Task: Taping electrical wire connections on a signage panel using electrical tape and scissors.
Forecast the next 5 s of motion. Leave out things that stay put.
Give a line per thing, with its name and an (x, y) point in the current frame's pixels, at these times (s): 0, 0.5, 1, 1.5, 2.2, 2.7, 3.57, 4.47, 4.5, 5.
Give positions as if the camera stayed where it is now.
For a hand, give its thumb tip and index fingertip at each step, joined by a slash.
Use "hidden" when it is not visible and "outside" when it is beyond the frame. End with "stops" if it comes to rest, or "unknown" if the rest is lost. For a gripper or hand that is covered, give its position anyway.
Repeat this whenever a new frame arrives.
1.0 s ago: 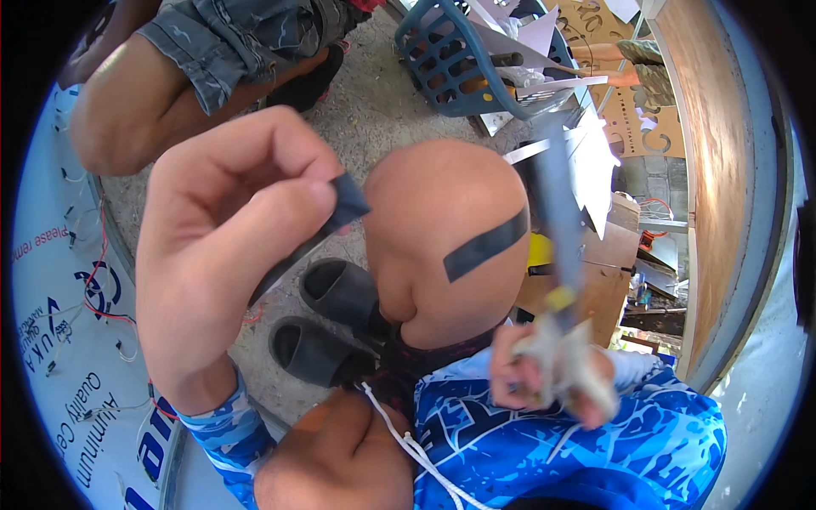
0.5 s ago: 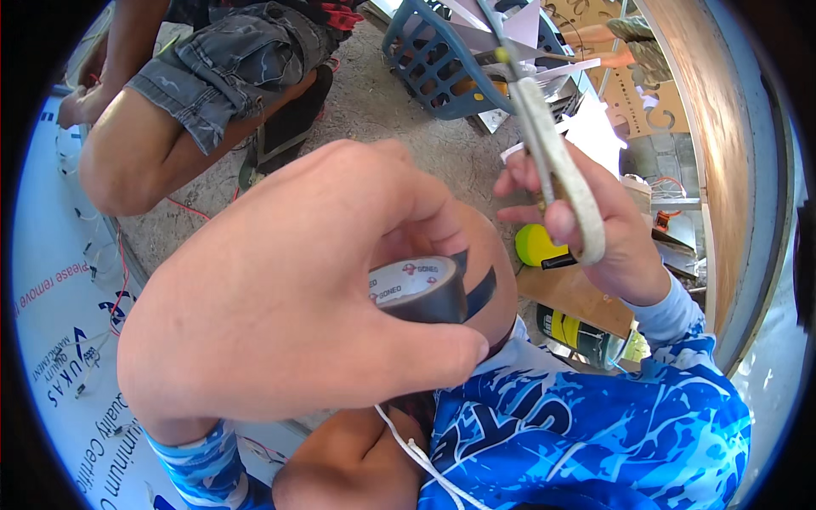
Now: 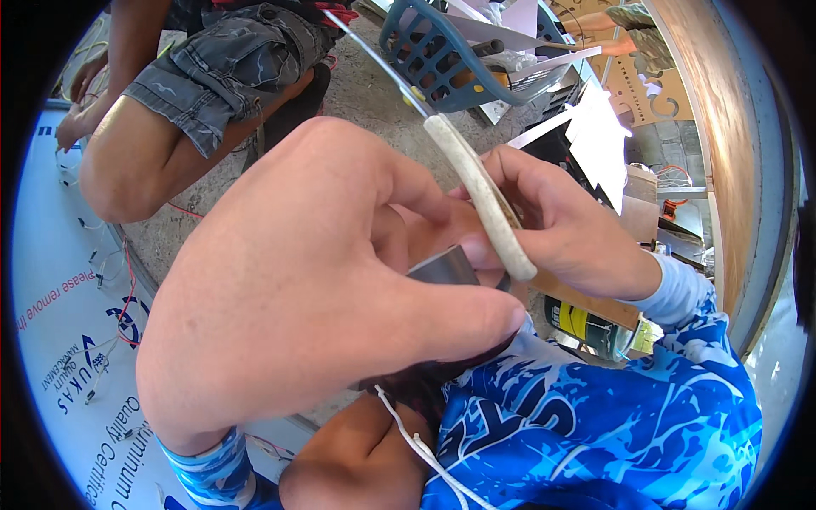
scissors with off-white handles: (433, 121) (431, 119) (429, 108) (739, 219) (474, 315) (469, 309) (563, 276) (427, 203) (421, 203) (402, 226)
roll of black electrical tape: (440, 274) (402, 266) (314, 378) (340, 284) (355, 273) (359, 267) (280, 300) (275, 285) stops
strip of black electrical tape: hidden hidden (428, 301) (457, 193) (484, 184) (489, 191) (475, 230) (414, 317) (414, 319) (385, 315)
left hand: (487, 320)/(445, 241) (435, 251)/(343, 198) (336, 375)/(277, 344) (357, 285)/(355, 255) (337, 272)/(311, 243) (343, 275)/(315, 243) (294, 307)/(280, 291) (352, 306)/(343, 317) (356, 301)/(345, 317) (86, 335)/(129, 312)
right hand: (459, 261)/(452, 200) (455, 251)/(462, 199) (431, 266)/(441, 194) (671, 405)/(631, 271) (471, 443)/(463, 358) (458, 429)/(460, 350) (582, 289)/(558, 277) (444, 237)/(448, 231) (437, 224)/(439, 219) (405, 223)/(395, 188)

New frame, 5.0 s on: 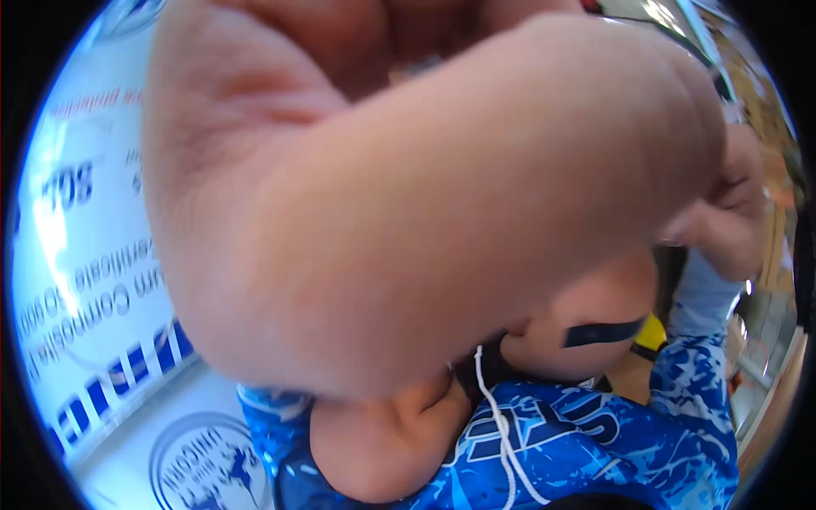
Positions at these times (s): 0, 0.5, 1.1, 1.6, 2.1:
scissors with off-white handles: (548, 236) (505, 254) stops
strip of black electrical tape: (500, 297) (479, 283) (389, 254) (386, 261) hidden
red electrical wire: (399, 160) (399, 160) (399, 160) (398, 187) (403, 184)
left hand: (453, 91)/(462, 123) (350, 274)/(337, 266) (324, 251)/(326, 249) (352, 255)/(360, 264) (381, 239)/(385, 257)
right hand: (654, 235)/(646, 208) (429, 309)/(436, 295) (370, 273)/(377, 266) (369, 278)/(367, 268) (389, 270)/(387, 257)

